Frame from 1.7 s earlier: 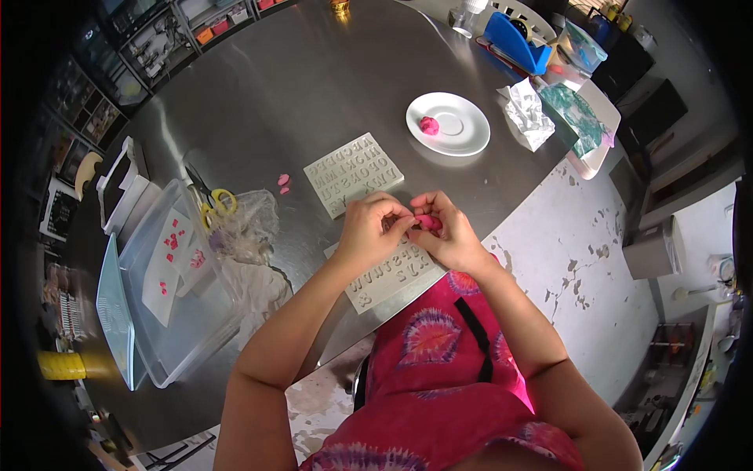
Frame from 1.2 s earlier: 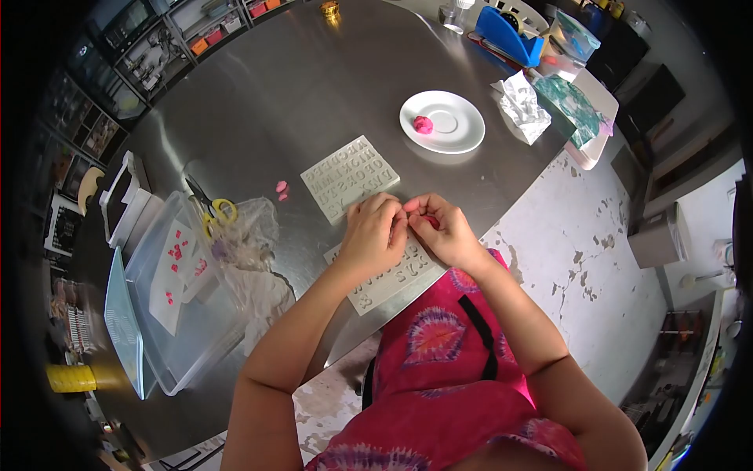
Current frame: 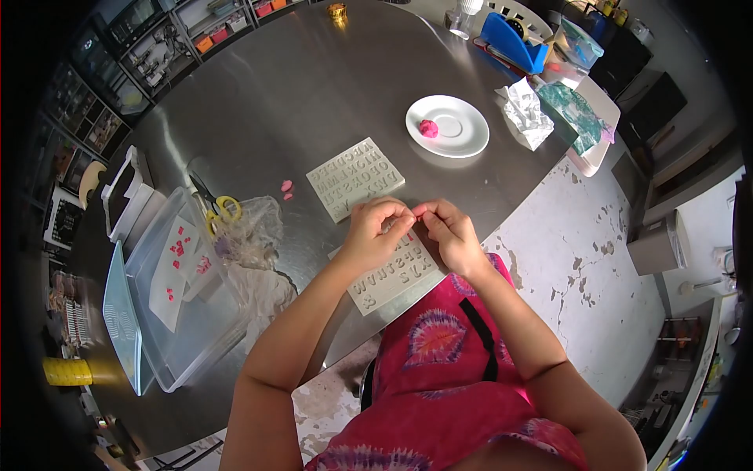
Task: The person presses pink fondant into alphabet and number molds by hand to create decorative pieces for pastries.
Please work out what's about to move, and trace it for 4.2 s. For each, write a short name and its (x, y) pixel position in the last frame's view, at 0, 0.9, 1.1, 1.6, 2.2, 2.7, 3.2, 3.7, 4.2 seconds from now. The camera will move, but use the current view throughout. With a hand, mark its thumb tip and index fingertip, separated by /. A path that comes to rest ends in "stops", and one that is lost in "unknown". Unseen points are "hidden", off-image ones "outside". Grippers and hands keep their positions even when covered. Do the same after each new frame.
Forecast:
kneaded lump of pink fondant: (424, 219) (439, 223) (440, 222) (434, 222) (411, 231) (409, 229) (418, 222) stops
left hand: (412, 220)/(408, 222) (408, 221)/(412, 217) (407, 223)/(414, 217) (395, 232)/(411, 212) (389, 216)/(400, 205) stops
right hand: (423, 217)/(417, 215) (418, 220)/(420, 213) (416, 222)/(420, 214) (416, 217)/(418, 210) (414, 228)/(409, 224) (411, 230)/(401, 226) (410, 225)/(405, 221) (409, 224)/(410, 219) (408, 231)/(409, 226)

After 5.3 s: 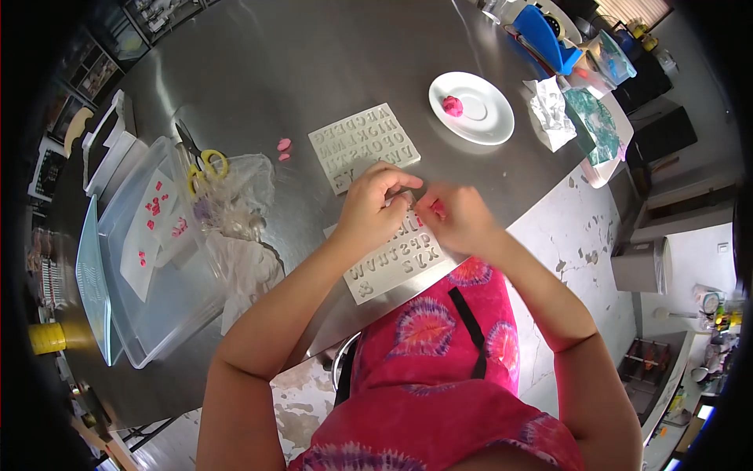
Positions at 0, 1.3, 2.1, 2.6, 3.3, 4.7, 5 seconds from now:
kneaded lump of pink fondant: (438, 208) (438, 209) (430, 194) (412, 199) (439, 202) (430, 204) (429, 215)
left hand: (400, 196)/(416, 184) (398, 195)/(415, 183) (418, 195)/(421, 181) (405, 173)/(400, 178) (422, 194)/(418, 198) (427, 189)/(425, 220) (425, 209)/(417, 219)
right hand: (424, 211)/(424, 208) (425, 213)/(428, 212) (436, 155)/(411, 152) (414, 182)/(408, 172) (427, 204)/(432, 187) (439, 212)/(436, 188) (433, 222)/(430, 210)

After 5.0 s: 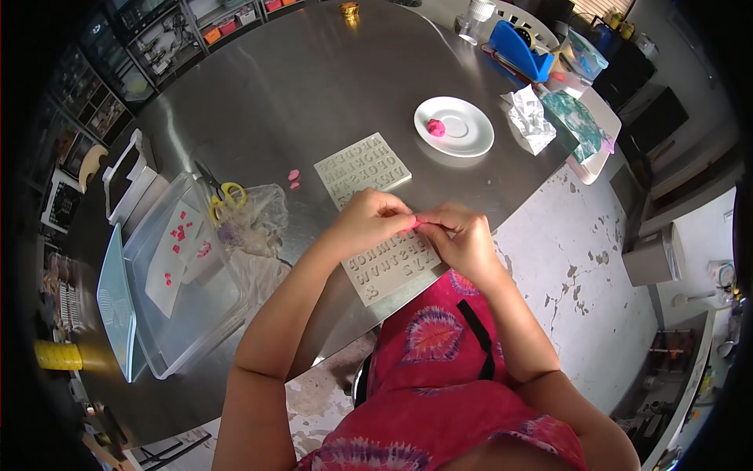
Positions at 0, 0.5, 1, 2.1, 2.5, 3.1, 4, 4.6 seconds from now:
kneaded lump of pink fondant: (419, 220) (421, 221) (407, 224) (404, 231) (404, 232) (403, 231) (397, 249) (399, 246)
left hand: (414, 215)/(409, 226) (422, 229)/(420, 219) (409, 237)/(408, 227) (408, 243)/(412, 232) (407, 246)/(412, 233) (405, 246)/(413, 231) (399, 262)/(399, 248) (399, 257)/(400, 246)
right hand: (423, 226)/(419, 216) (427, 217)/(422, 213) (425, 231)/(420, 227) (425, 248)/(424, 244) (424, 250)/(424, 248) (421, 244)/(424, 245) (420, 249)/(425, 245) (418, 241)/(423, 241)

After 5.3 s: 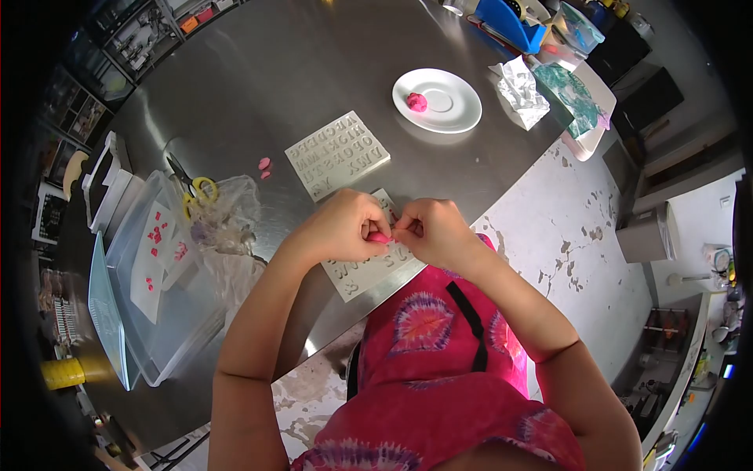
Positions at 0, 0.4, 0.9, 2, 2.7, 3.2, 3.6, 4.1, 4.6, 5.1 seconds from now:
kneaded lump of pink fondant: (378, 237) (379, 237) (380, 232) (378, 237) (383, 242) (384, 241) (383, 240) (369, 219) (373, 212) (371, 206)
left hand: (382, 251)/(381, 237) (382, 251)/(378, 235) (384, 243)/(380, 231) (378, 246)/(376, 237) (386, 255)/(382, 243) (389, 256)/(383, 238) (392, 254)/(384, 237) (375, 229)/(377, 227) (384, 235)/(373, 220) (387, 236)/(368, 217)

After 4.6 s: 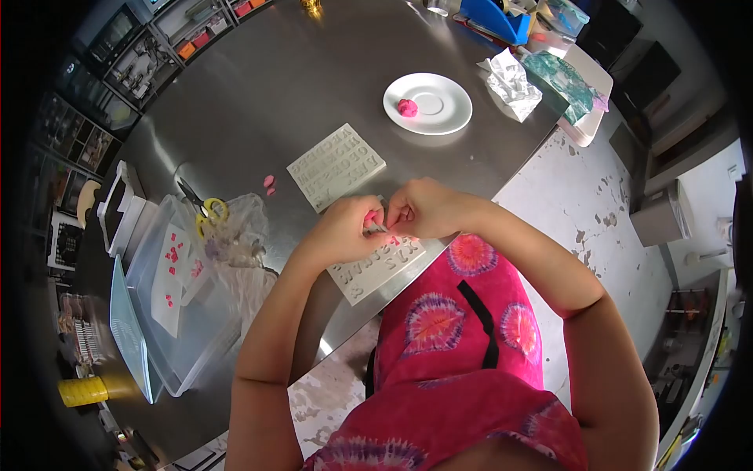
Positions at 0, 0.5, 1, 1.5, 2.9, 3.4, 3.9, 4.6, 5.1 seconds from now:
kneaded lump of pink fondant: (372, 218) (370, 212) (370, 212) (368, 210) (361, 207) stops
left hand: (384, 239)/(372, 226) (387, 239)/(367, 223) (384, 240)/(372, 223) (382, 241)/(372, 222) (374, 247)/(360, 223) (373, 247)/(359, 221) stops

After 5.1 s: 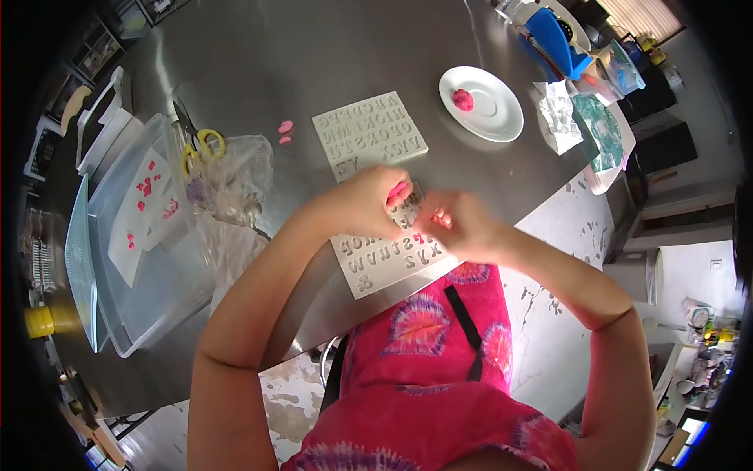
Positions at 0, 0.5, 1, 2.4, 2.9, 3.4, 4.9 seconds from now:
right hand: (427, 229)/(423, 223) (431, 233)/(430, 232) (433, 238)/(430, 237) (428, 236)/(430, 233) stops

